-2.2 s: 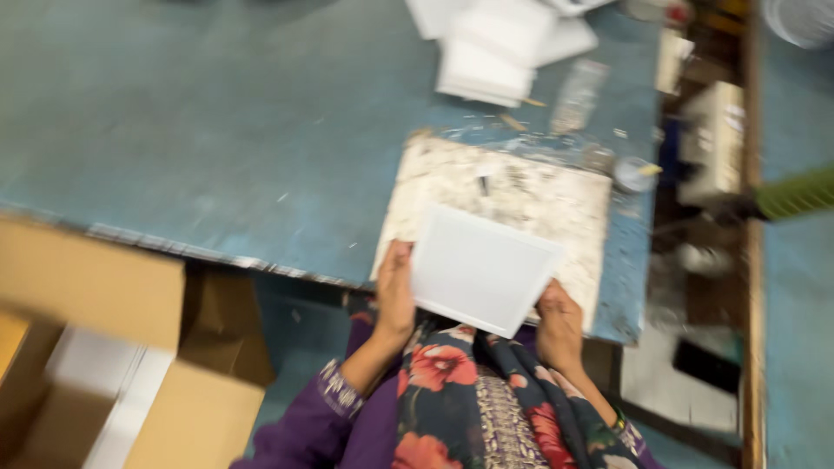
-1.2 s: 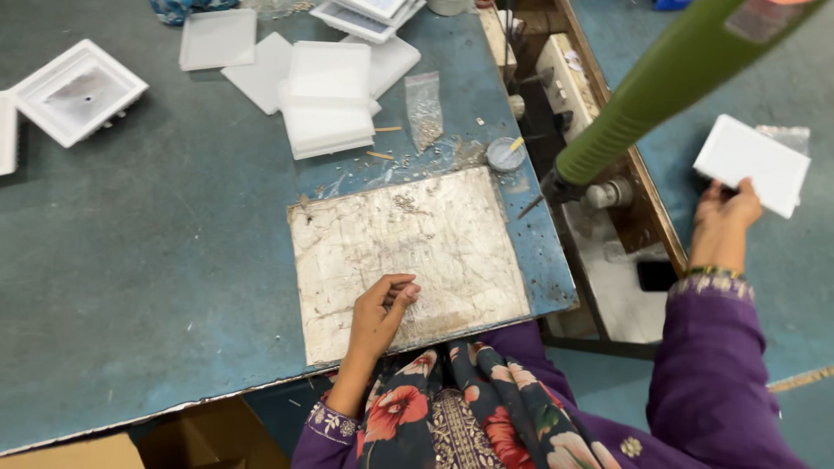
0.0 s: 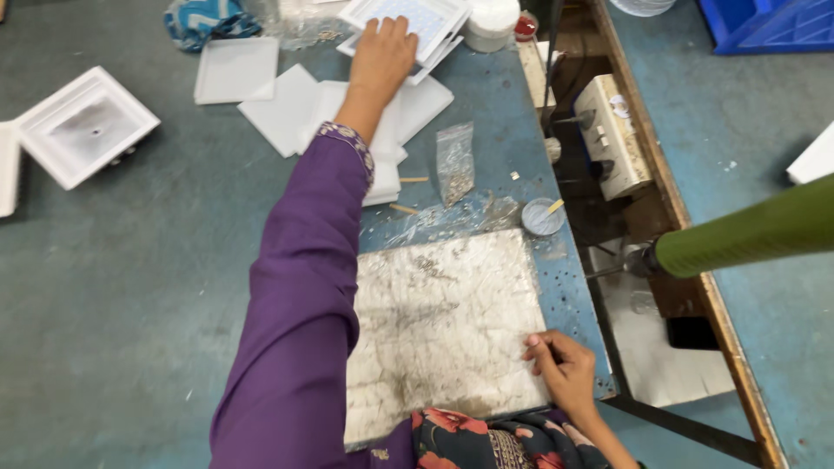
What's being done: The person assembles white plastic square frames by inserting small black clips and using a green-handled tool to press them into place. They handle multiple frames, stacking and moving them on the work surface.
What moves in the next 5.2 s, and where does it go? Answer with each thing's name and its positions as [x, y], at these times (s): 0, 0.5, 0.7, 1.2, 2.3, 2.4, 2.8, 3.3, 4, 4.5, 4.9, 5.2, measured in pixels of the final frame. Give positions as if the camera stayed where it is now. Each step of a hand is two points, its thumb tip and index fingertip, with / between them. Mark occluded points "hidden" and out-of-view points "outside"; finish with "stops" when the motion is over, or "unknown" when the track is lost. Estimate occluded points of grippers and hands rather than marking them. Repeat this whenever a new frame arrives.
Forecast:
white square LED frame with black clips: [408, 20] [419, 81] [429, 134] [451, 406] outside outside outside outside outside outside outside [457, 443]
white square diffuser sheet: [377, 167] [377, 167] [377, 167] [377, 167] [377, 167] [377, 167] [377, 167] [364, 136] [246, 279] [434, 312] [448, 325] [444, 326]
right hand: [534, 339]/[529, 343] [535, 329]/[530, 335] [543, 322]/[539, 328] [558, 326]/[544, 328] [500, 415]/[498, 364] [508, 451]/[501, 402] [513, 433]/[504, 413] [530, 359]/[530, 354] [520, 355]/[519, 351] [507, 397]/[496, 321] [489, 387]/[492, 339] [479, 391]/[491, 348]

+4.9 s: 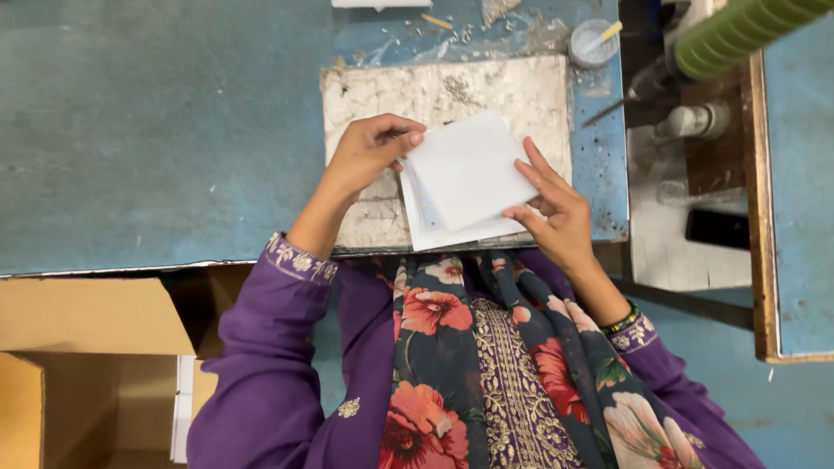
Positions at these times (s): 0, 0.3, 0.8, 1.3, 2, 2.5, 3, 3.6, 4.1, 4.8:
white square LED frame with black clips: [464, 195] [470, 170] [463, 160] [460, 147] [469, 164] [485, 172] [468, 161] [459, 170] [428, 183] [418, 167]
white square diffuser sheet: [469, 169] [466, 166] [463, 170] [461, 166] [465, 175] [480, 189] hidden hidden hidden hidden
left hand: [418, 135]/[422, 130] [418, 152]/[421, 133] [419, 146]/[430, 134] [431, 164]/[427, 130] [426, 174]/[386, 141] [422, 188]/[404, 167] [423, 181]/[407, 165] [475, 203]/[475, 139] [463, 217]/[468, 159] [450, 209]/[480, 171]
right hand: [504, 212]/[513, 162] [494, 218]/[512, 174] [479, 224]/[503, 191] [480, 225]/[499, 185] [509, 168]/[532, 129] [509, 187]/[532, 155] [514, 179]/[518, 155] [512, 189]/[545, 133] [480, 188]/[494, 185] [487, 190]/[495, 186]

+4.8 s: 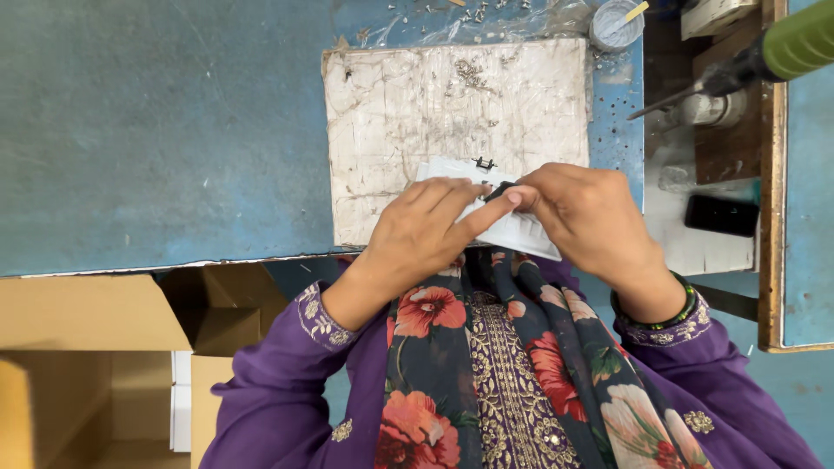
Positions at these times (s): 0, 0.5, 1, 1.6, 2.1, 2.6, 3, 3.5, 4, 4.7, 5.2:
white square LED frame with black clips: [482, 206] [478, 209] [480, 205] [484, 207] [481, 202] [476, 196] [490, 194] [488, 194] [489, 190] [491, 193] [493, 184]
green electric screwdriver: [788, 50] [788, 50] [788, 50] [788, 50] [788, 50] [788, 50] [788, 50] [796, 38] [745, 177] [710, 190] [676, 167]
left hand: [472, 214]/[512, 177] [457, 224]/[494, 162] [453, 220]/[492, 141] [459, 213]/[495, 134] [461, 212]/[495, 133] [467, 207]/[494, 124] [481, 205]/[507, 125] [469, 201]/[503, 121] [465, 200]/[501, 114] [468, 198]/[499, 114] [474, 187]/[502, 106]
right hand: [513, 194]/[521, 189] [519, 149]/[513, 151] [498, 93]/[502, 88] [517, 207]/[511, 198] [492, 219]/[488, 203] [485, 211]/[483, 195] [527, 189]/[528, 175] outside [773, 129]/[798, 100] [710, 152]/[740, 121] [626, 109]/[677, 91]

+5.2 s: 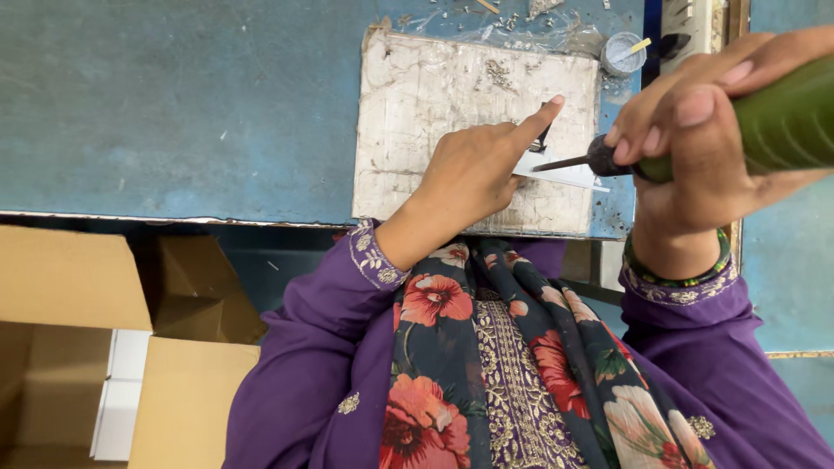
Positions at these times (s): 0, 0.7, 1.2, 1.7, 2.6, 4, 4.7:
white square LED frame with black clips: [534, 167] [544, 160] [536, 164] [432, 137] [493, 139] [477, 188] [493, 187]
green electric screwdriver: [743, 130] [791, 116] outside outside [807, 47] stops
left hand: [511, 171]/[559, 95] [520, 167]/[565, 89] [522, 179]/[534, 99] [403, 172]/[413, 144] [466, 195]/[442, 111] [462, 184]/[511, 125] [461, 207]/[507, 131]
right hand: [706, 83]/[751, 70] [698, 68]/[751, 65] outside [780, 108]/[824, 81] [516, 165]/[535, 124] [492, 178]/[507, 166] [529, 86]/[528, 77]

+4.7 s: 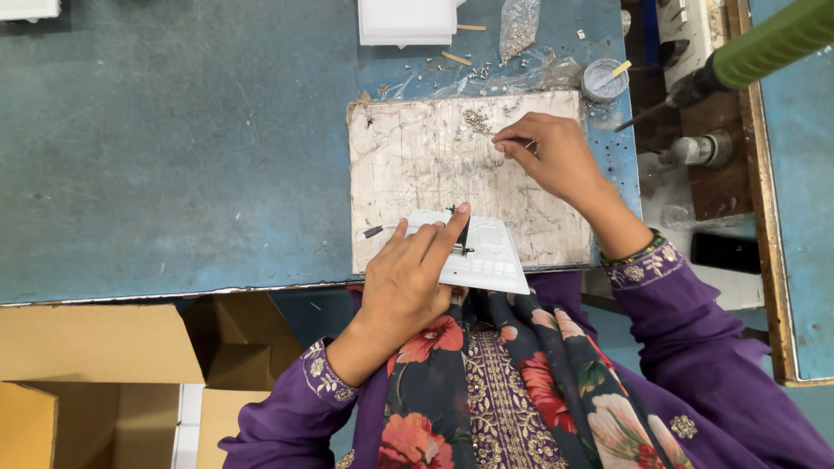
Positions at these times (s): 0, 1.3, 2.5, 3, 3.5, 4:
right hand: [498, 143]/[497, 136] [481, 155]/[482, 152] [466, 262]/[461, 248] [473, 256]/[489, 238] [468, 227]/[467, 201] outside

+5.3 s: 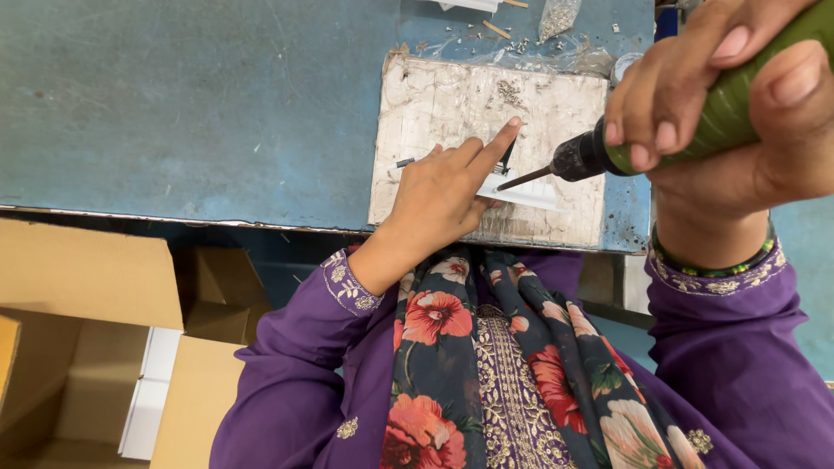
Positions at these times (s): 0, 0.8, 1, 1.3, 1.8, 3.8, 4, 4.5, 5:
white square LED frame with black clips: [502, 189] [513, 184] [519, 186] [513, 193] [482, 218] hidden hidden hidden hidden
green electric screwdriver: [717, 111] [715, 60] [738, 78] [756, 63] [802, 64] outside stops
left hand: [482, 197]/[516, 117] [499, 190]/[518, 110] [506, 191]/[530, 111] [505, 197]/[529, 118] [455, 226]/[485, 200] [443, 205]/[439, 182] [435, 204]/[428, 177] [440, 3]/[467, 12] outside
right hand: [805, 65]/[712, 63] [645, 34]/[668, 38] [661, 51]/[690, 39] [658, 46]/[668, 47] outside/[823, 26] outside outside [634, 215]/[618, 211] [571, 218]/[576, 212]

